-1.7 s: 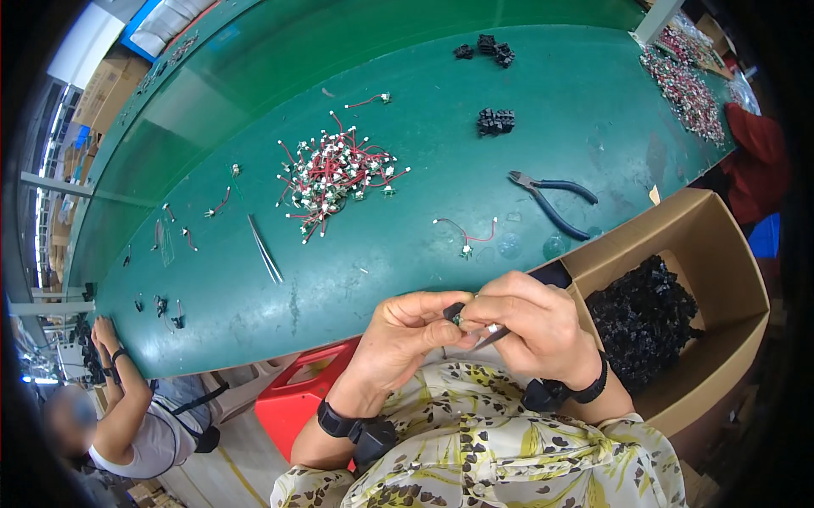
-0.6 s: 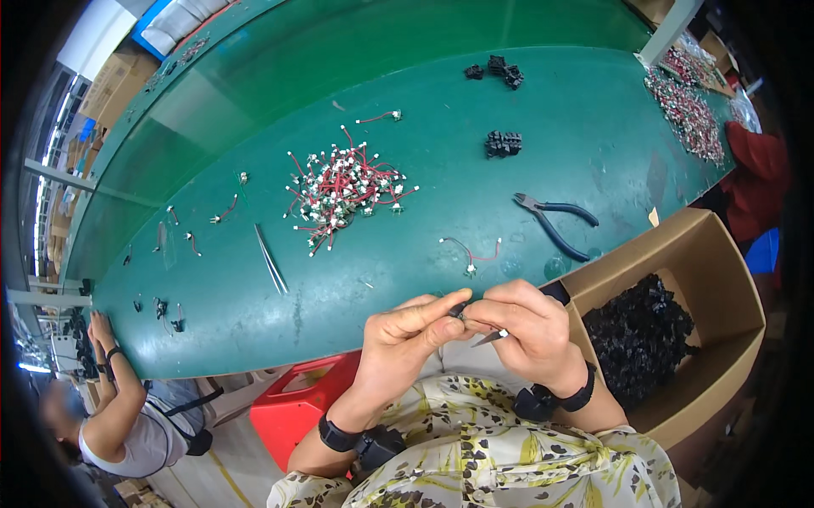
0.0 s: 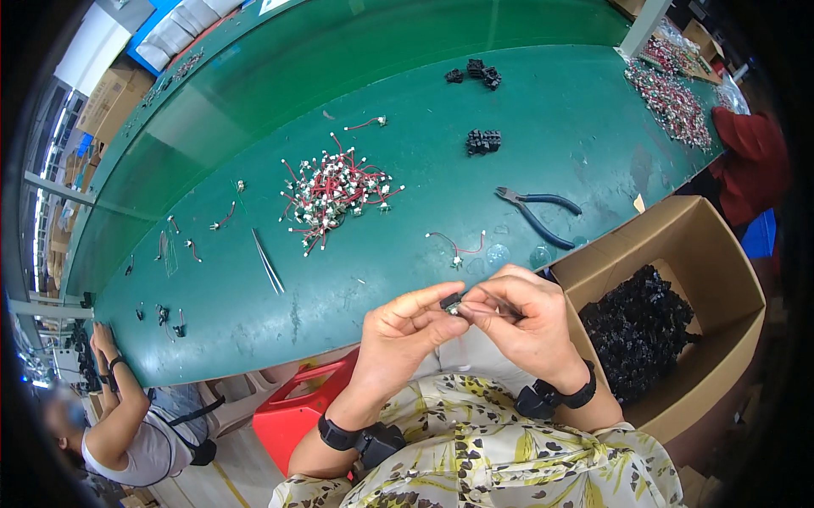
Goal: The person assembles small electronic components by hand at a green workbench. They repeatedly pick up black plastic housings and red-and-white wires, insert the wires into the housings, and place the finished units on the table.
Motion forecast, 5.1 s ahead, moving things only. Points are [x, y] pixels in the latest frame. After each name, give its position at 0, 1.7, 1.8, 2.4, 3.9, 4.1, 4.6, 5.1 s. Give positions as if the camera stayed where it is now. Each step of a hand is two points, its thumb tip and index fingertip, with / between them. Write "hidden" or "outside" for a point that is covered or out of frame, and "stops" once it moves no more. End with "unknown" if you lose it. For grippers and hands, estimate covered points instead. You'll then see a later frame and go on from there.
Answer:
metal tweezers: [504, 311] [477, 299] [482, 294] [467, 306] [453, 307] [454, 287] [456, 299] [439, 310]
black housing with red wire: [452, 304] [447, 308] [447, 309] [436, 307] [440, 306] [434, 287] [420, 300] [418, 309]
left hand: [451, 315]/[456, 286] [451, 319]/[451, 290] [450, 319]/[449, 290] [439, 324]/[430, 290] [444, 317]/[445, 296] [446, 301]/[440, 270] [425, 316]/[415, 290] [424, 326]/[415, 303]
right hand: [469, 311]/[471, 297] [473, 302]/[469, 281] [470, 304]/[466, 279] [467, 318]/[467, 302] [465, 313]/[465, 303] [459, 296]/[457, 281] [451, 311]/[453, 294] [443, 318]/[444, 301]

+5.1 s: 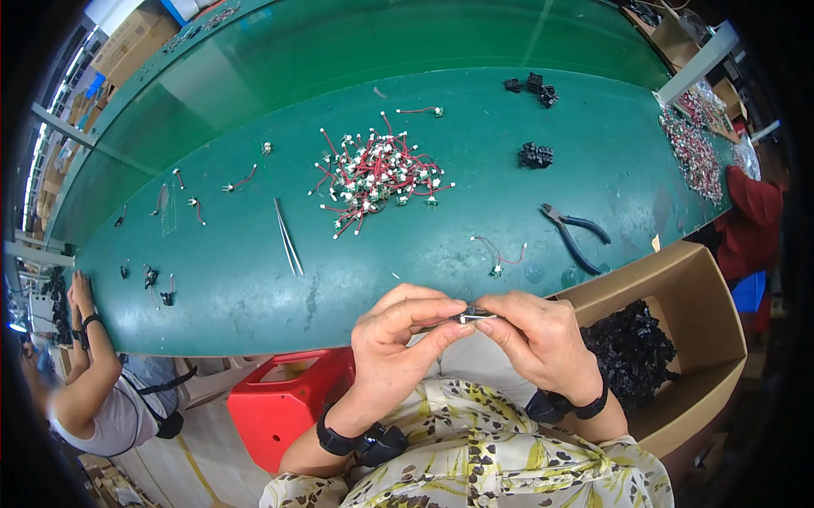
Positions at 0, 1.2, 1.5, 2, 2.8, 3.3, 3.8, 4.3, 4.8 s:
metal tweezers: [480, 316] [499, 328] [502, 331] [502, 328] [492, 329] [479, 352] [501, 310] [511, 251] [545, 230]
black housing with red wire: [468, 314] [466, 351] [464, 341] [460, 339] [458, 350] [434, 370] [123, 248] stops
red wire with white connectors: [497, 267] [497, 267] [497, 267] [497, 267] [497, 267] [497, 267] [497, 267] [505, 249] [513, 231]
left hand: [462, 331]/[459, 306] [462, 374]/[470, 319] [460, 352]/[462, 318] [453, 353]/[456, 320] [453, 357]/[457, 329] [436, 376]/[439, 344] [218, 312]/[193, 289] [466, 320]/[474, 304] [496, 249]/[493, 227]
right hand: [483, 325]/[485, 308] [478, 348]/[464, 337] [470, 347]/[470, 330] [473, 348]/[466, 333] [469, 351]/[463, 346] [463, 373]/[461, 362] [480, 319]/[486, 307] [497, 263]/[506, 248] [525, 229]/[526, 220]

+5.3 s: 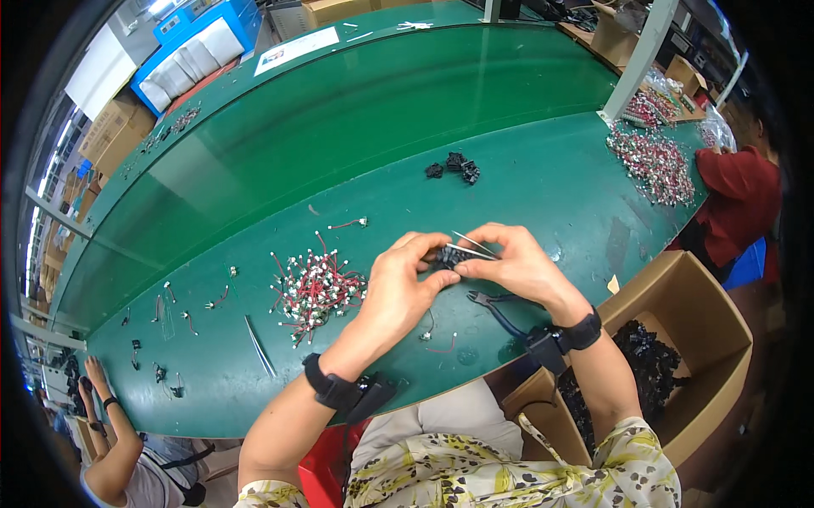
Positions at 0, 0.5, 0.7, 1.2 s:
metal tweezers: [474, 248] [468, 333] [468, 318] [428, 396]
bunch of black plastic housings: [444, 258] [400, 365] [383, 378] [396, 404]
bunch of black plastic housings: [459, 257] [444, 346] [446, 328] [441, 328]
left hand: [453, 280]/[446, 239] [415, 382]/[409, 346] [400, 387]/[388, 365] [415, 420]/[400, 386]
right hand: [463, 270]/[461, 251] [447, 360]/[443, 333] [455, 335]/[457, 305] [404, 416]/[407, 404]

